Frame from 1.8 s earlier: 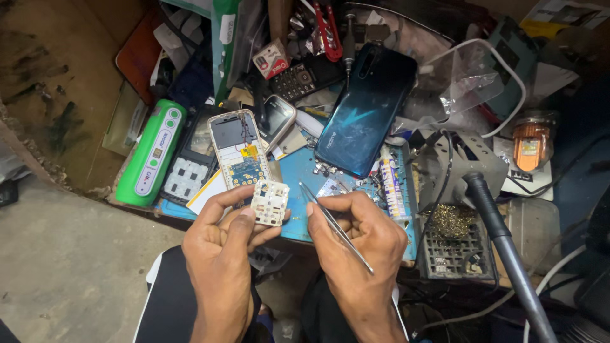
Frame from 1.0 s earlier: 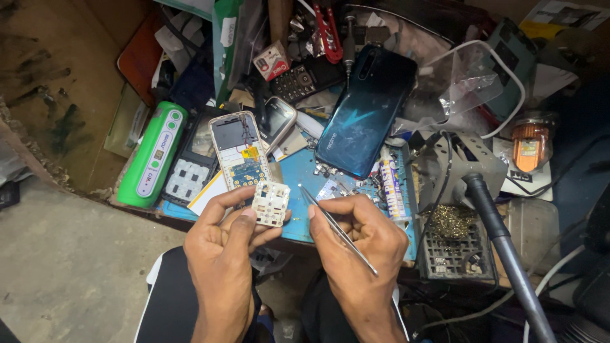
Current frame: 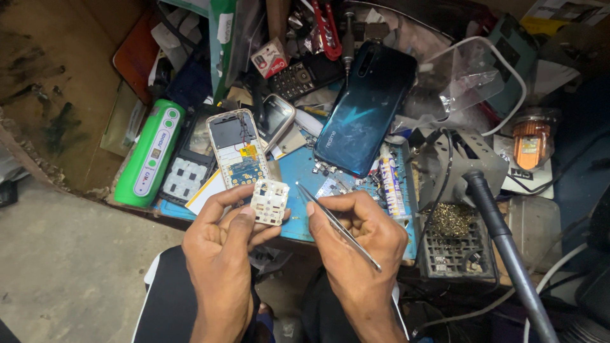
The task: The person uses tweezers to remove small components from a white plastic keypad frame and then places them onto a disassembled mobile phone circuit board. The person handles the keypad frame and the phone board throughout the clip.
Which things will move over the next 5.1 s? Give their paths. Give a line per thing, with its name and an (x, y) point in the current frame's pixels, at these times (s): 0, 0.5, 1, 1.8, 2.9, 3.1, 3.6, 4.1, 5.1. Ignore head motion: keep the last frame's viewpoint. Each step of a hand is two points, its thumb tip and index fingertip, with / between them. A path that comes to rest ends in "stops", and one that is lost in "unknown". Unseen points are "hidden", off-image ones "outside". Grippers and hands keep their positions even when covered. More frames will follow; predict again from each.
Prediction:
metal tweezers: (338, 228) (336, 226) (336, 226) (336, 228) (342, 226) (348, 227) (356, 252) (351, 256) (356, 257)
right hand: (314, 208)/(322, 204) (313, 206)/(321, 204) (312, 206)/(321, 203) (313, 207)/(321, 206) (320, 206)/(326, 205) (323, 206)/(327, 203) (324, 232)/(330, 226) (320, 237)/(328, 233) (323, 235)/(332, 233)

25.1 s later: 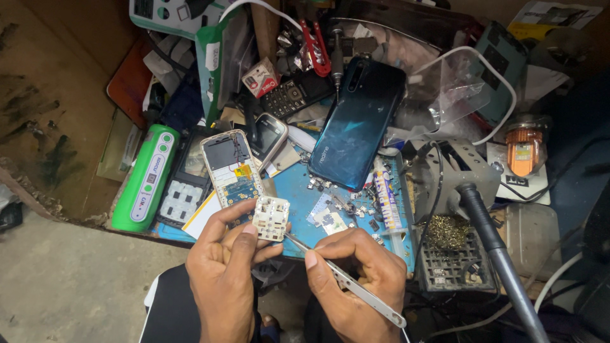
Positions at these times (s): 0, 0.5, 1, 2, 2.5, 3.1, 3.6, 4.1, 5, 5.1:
metal tweezers: (346, 280) (344, 278) (348, 279) (339, 276) (332, 271) (332, 276) (336, 279) (338, 278) (332, 279) (332, 279)
right hand: (310, 257)/(319, 257) (309, 254)/(319, 254) (311, 254)/(320, 254) (303, 253)/(312, 249) (297, 252)/(308, 248) (297, 255)/(306, 251) (300, 256)/(311, 254) (300, 256)/(312, 255) (297, 260)/(306, 258) (296, 261)/(307, 259)

